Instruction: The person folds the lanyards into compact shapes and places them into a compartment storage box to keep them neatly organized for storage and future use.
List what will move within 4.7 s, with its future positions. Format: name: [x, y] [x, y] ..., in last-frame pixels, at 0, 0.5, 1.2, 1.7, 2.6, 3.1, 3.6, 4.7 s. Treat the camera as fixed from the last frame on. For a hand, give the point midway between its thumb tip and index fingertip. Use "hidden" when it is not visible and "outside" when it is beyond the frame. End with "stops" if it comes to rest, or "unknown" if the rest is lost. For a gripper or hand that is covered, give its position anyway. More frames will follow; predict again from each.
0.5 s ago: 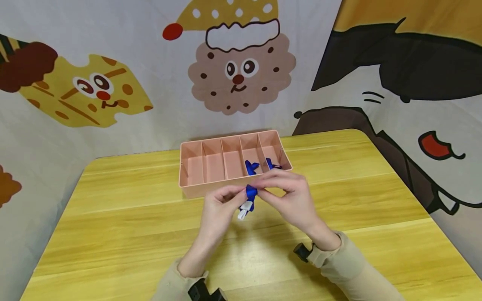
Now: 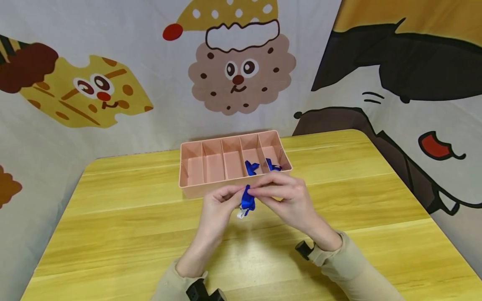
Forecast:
blue lanyard with white clip: [247, 201] [250, 198] [247, 194] [248, 196] [255, 189] [247, 185] stops
right hand: [253, 194] [254, 192] [253, 187] [254, 187] [258, 184] [255, 185] stops

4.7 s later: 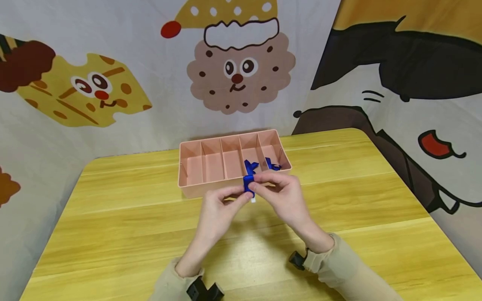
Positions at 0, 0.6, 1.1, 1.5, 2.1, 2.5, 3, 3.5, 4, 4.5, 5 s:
blue lanyard with white clip: [249, 186] [249, 184] [246, 176] [244, 164] [237, 149] [232, 153] [232, 158] [231, 164] [231, 167] [231, 169] [231, 171]
left hand: [253, 193] [254, 192] [187, 173] [177, 176] stops
right hand: [251, 184] [251, 183] [248, 172] [245, 159] [235, 144] [230, 149] [228, 153] [228, 160] [228, 162] [228, 165] [228, 166]

